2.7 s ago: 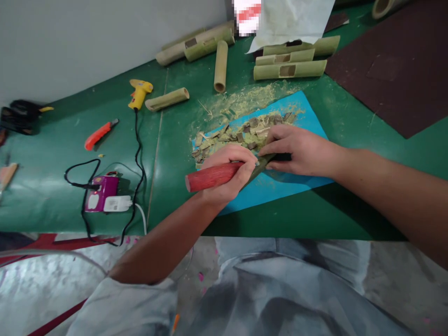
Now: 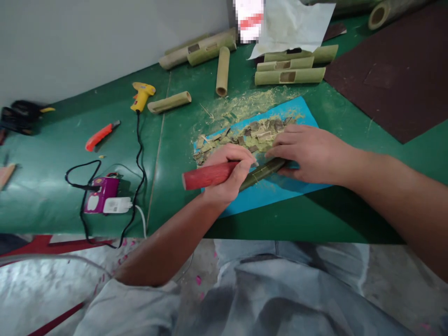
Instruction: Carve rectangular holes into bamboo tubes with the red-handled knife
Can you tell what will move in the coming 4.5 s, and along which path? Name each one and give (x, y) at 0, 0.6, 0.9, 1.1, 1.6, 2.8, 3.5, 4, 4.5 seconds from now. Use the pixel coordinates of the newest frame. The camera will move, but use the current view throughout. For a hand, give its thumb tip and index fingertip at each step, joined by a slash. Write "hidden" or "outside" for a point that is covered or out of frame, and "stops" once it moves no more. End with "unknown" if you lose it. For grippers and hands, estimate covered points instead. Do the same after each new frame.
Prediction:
red-handled carving knife: (217, 174) (223, 162) (222, 160) (226, 162) (225, 161) (218, 159) (225, 163) (226, 163) (220, 169)
left hand: (250, 160)/(251, 167) (253, 151)/(255, 156) (250, 147)/(253, 154) (255, 154)/(258, 158) (255, 150)/(257, 156) (247, 146)/(250, 154) (255, 153)/(257, 159) (256, 151)/(258, 159) (251, 155)/(253, 168)
right hand: (277, 168)/(274, 166) (276, 160)/(268, 159) (274, 160)/(266, 158) (276, 164)/(272, 160) (273, 160)/(267, 159) (274, 165)/(268, 165) (272, 163)/(267, 160) stops

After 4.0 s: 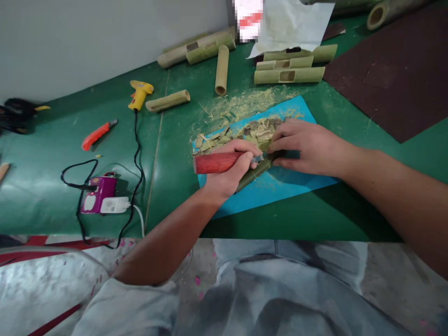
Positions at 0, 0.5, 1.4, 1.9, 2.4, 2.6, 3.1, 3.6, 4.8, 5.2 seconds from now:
red-handled carving knife: (225, 161) (219, 168) (215, 176) (227, 168) (229, 165) (224, 166) (216, 173) (213, 174) (221, 166) (214, 173)
left hand: (256, 150)/(258, 158) (251, 154)/(253, 167) (245, 161)/(248, 172) (252, 160)/(261, 161) (260, 154)/(260, 163) (257, 155)/(255, 167) (248, 159)/(247, 171) (245, 161)/(246, 172) (253, 154)/(253, 167) (246, 160)/(247, 172)

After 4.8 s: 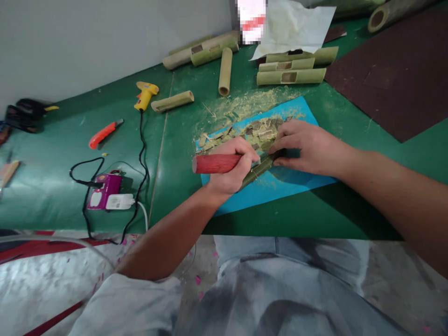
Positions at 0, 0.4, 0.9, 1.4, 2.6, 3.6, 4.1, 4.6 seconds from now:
red-handled carving knife: (223, 163) (217, 171) (229, 166) (228, 162) (227, 162) (224, 162) (228, 160) (212, 159)
left hand: (255, 152)/(254, 165) (248, 158)/(249, 170) (261, 155)/(261, 162) (259, 149)/(259, 159) (259, 151)/(259, 161) (255, 149)/(255, 161) (260, 150)/(259, 161) (245, 152)/(243, 169)

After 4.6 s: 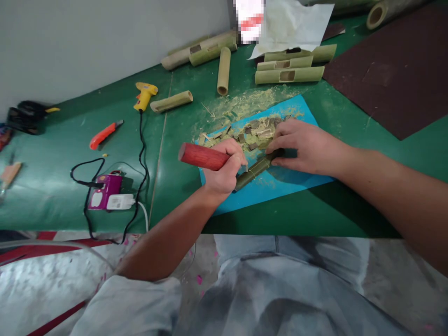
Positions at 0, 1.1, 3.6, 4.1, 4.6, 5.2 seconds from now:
red-handled carving knife: (211, 159) (212, 163) (206, 193) (209, 194) (209, 199) (209, 204)
left hand: (244, 151)/(242, 169) (243, 150)/(245, 168) (239, 199)/(243, 182) (241, 198)/(247, 186) unknown

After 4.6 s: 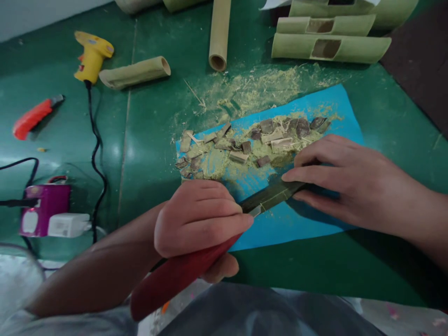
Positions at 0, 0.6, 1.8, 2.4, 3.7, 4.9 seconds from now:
red-handled carving knife: (198, 268) (199, 276) (200, 268) (197, 266) (223, 221) (190, 231)
right hand: (293, 191)/(282, 187) (293, 190)/(281, 189) (293, 190)/(280, 190) (293, 189)/(279, 190) (288, 189)/(280, 187) (280, 190)/(274, 189)

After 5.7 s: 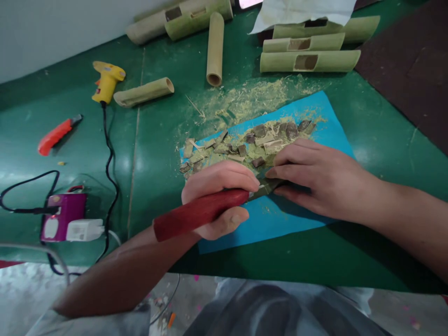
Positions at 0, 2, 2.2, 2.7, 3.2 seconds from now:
red-handled carving knife: (209, 207) (185, 203) (203, 202) (193, 204) (180, 208)
left hand: (261, 222)/(262, 196) (239, 190)/(242, 192) (261, 199)/(259, 195) (253, 187)/(250, 199) (238, 185)/(237, 195)

